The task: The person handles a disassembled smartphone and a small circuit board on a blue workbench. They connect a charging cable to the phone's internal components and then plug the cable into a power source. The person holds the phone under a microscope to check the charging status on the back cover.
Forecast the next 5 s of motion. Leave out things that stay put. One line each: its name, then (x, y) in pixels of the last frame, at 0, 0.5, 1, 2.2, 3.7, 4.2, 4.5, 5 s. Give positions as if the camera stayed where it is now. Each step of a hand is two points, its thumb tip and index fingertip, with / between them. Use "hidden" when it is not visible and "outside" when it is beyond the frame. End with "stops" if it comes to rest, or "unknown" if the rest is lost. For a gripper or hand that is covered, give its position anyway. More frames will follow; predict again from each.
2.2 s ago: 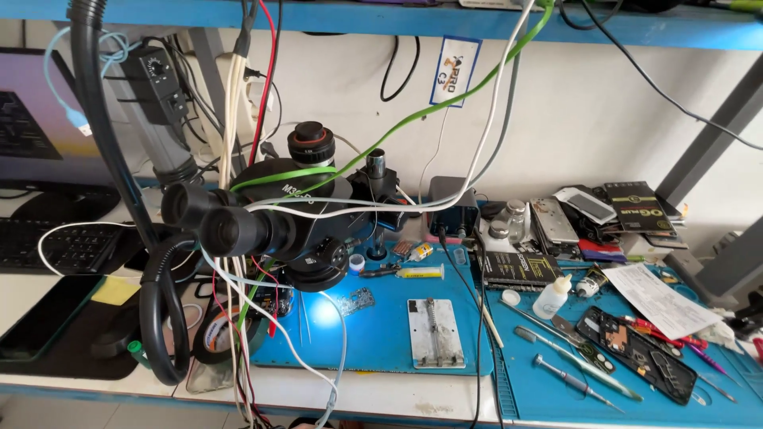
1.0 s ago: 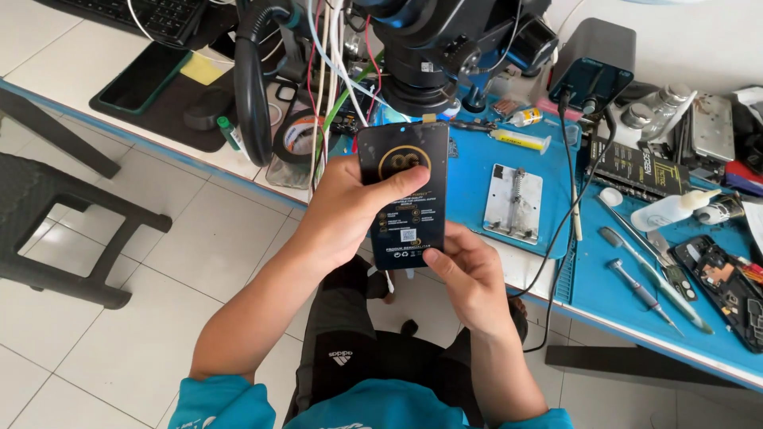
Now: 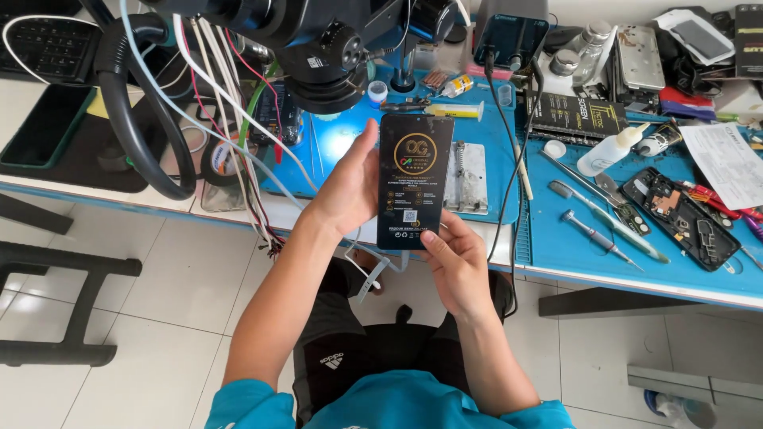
smartphone with black and gold screen film: (414, 181) (411, 176) (406, 168) (401, 171) (402, 178) (400, 176) (397, 172) (391, 169)
light blue charging cable: (360, 253) (377, 258) (380, 259) (380, 268) (380, 266) (379, 268) stops
left hand: (376, 125)/(422, 150) (367, 131)/(438, 154) (370, 132)/(434, 143) (373, 137)/(426, 143) (368, 150)/(425, 153) (373, 139)/(426, 146) (374, 136)/(426, 145) (365, 132)/(420, 143)
right hand: (424, 234)/(422, 206) (421, 221)/(419, 197) (420, 213)/(416, 191) (419, 214)/(411, 192) (419, 215)/(408, 193) (417, 213)/(407, 189) (413, 213)/(404, 191) (408, 220)/(403, 199)

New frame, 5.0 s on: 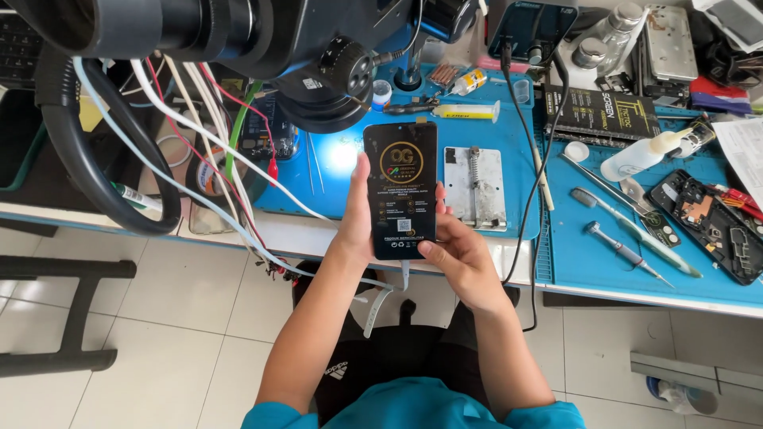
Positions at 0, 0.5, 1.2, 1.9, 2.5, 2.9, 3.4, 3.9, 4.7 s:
light blue charging cable: (384, 285) (387, 289) (389, 290) (388, 289) (392, 287) (392, 285) (392, 284) (394, 288) (400, 289)
left hand: (372, 154)/(434, 161) (352, 149)/(427, 166) (355, 149)/(428, 168) (355, 148)/(432, 167) (368, 143)/(434, 160) (374, 141)/(436, 156) (370, 139)/(433, 153) (360, 149)/(435, 172) (361, 145)/(440, 168)
right hand: (421, 243)/(414, 220) (405, 274)/(407, 230) (401, 273)/(407, 229) (404, 265)/(408, 229) (409, 252)/(408, 230) (411, 249)/(410, 229) (410, 250)/(409, 230) (415, 250)/(412, 228) (417, 247)/(414, 224)

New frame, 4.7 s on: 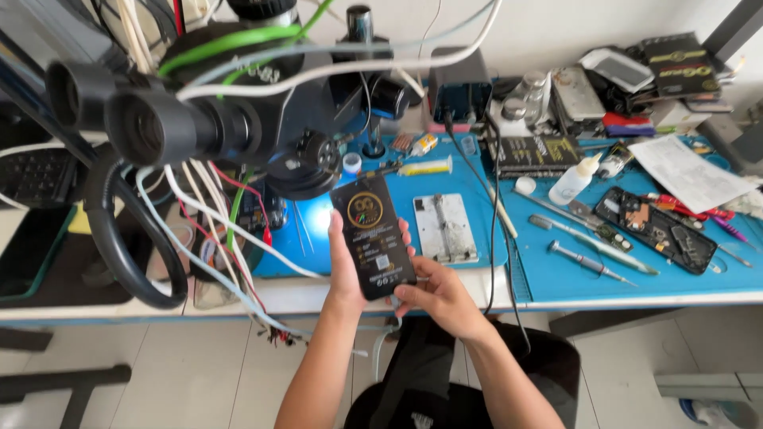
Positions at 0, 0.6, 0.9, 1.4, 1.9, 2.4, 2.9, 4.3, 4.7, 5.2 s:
smartphone with black and gold screen film: (373, 237) (372, 237) (371, 238) (376, 237) (378, 237) (369, 244) (366, 246) (393, 258) (379, 256) (370, 243)
light blue charging cable: (386, 330) (383, 329) (380, 327) (382, 333) (386, 334) (385, 332) (394, 320) (432, 306) (423, 305) (421, 294)
left hand: (333, 211)/(402, 219) (335, 212)/(403, 220) (335, 211)/(401, 219) (339, 210)/(398, 221) (338, 208)/(400, 219) (329, 219)/(391, 224) (325, 226)/(391, 227) (355, 250)/(395, 217) (393, 272)/(390, 224) (382, 256)/(371, 209)

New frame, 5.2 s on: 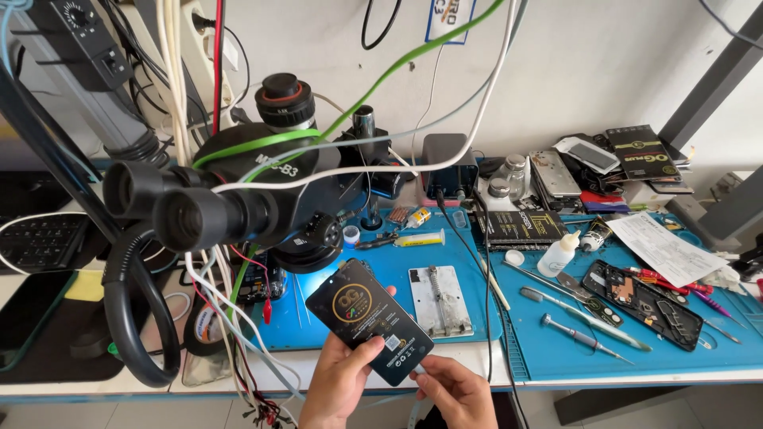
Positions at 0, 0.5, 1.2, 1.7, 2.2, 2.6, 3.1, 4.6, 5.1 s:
smartphone with black and gold screen film: (368, 322) (363, 327) (383, 334) (389, 329) (406, 331) (428, 329) (470, 316) (457, 344) (451, 343)
light blue charging cable: (418, 374) (421, 373) (438, 385) (442, 406) (447, 411) (457, 399) (456, 426) outside (431, 425)
left hand: (381, 336)/(370, 286) (374, 337)/(361, 294) (395, 345)/(375, 297) (401, 340)/(388, 296) (421, 350)/(417, 322) (442, 345)/(436, 314) (495, 348)/(479, 299) (450, 319)/(452, 317) (448, 325)/(448, 321)
right hand: (421, 378)/(420, 359) (422, 378)/(419, 358) (430, 387)/(433, 371) (436, 385)/(444, 378) (454, 399)/(461, 388) (487, 379)/(491, 353) (457, 383)/(477, 321) (468, 376)/(458, 337) (465, 361)/(451, 330)

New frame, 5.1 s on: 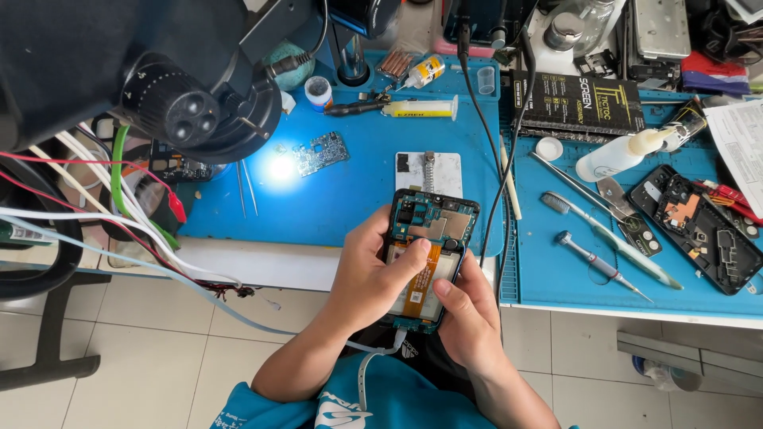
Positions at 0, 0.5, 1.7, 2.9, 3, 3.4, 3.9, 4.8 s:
smartphone with black and gold screen film: (427, 259) (432, 262) (416, 253) (405, 248) (393, 248) (358, 275) (365, 252) (368, 182)
light blue charging cable: (381, 350) (368, 362) (174, 300) (155, 322) (162, 324) (321, 397) (322, 381) (356, 306)
left hand: (425, 242)/(428, 233) (432, 256)/(433, 244) (411, 254)/(416, 224) (445, 300)/(407, 224) (428, 301)/(394, 227) (335, 316)/(388, 256) (323, 279)/(402, 234) (338, 197)/(390, 146)
right hand: (441, 280)/(434, 235) (445, 258)/(427, 248) (432, 245)/(420, 227) (446, 286)/(433, 234) (438, 323)/(424, 250) (441, 338)/(400, 245) (441, 296)/(426, 237) (550, 241)/(536, 248)

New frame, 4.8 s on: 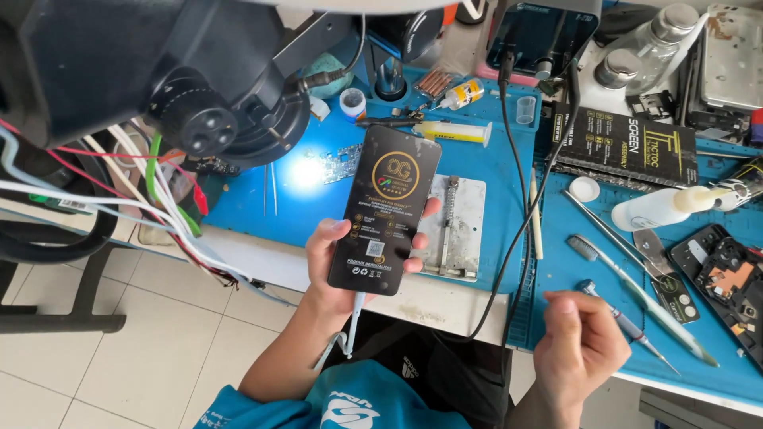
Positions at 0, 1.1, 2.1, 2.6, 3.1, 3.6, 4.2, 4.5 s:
smartphone with black and gold screen film: (384, 211) (381, 209) (394, 215) (333, 257) (302, 270) (338, 226) (403, 164) (408, 166)
light blue charging cable: (352, 334) (358, 323) (352, 332) (306, 363) (302, 346) (319, 332) (348, 300) (348, 287)
left hand: (349, 224)/(412, 177) (347, 218)/(408, 179) (364, 223)/(424, 189) (292, 281)/(362, 231) (261, 291)/(335, 233) (300, 245)/(369, 204) (375, 179)/(438, 142) (379, 179)/(441, 157)
right hand: (567, 298)/(552, 301) (543, 295)/(533, 301) (543, 293)/(532, 299) (545, 295)/(535, 302) (566, 292)/(556, 298) (535, 289)/(530, 292) (538, 286)/(531, 284) (532, 289)/(527, 289)

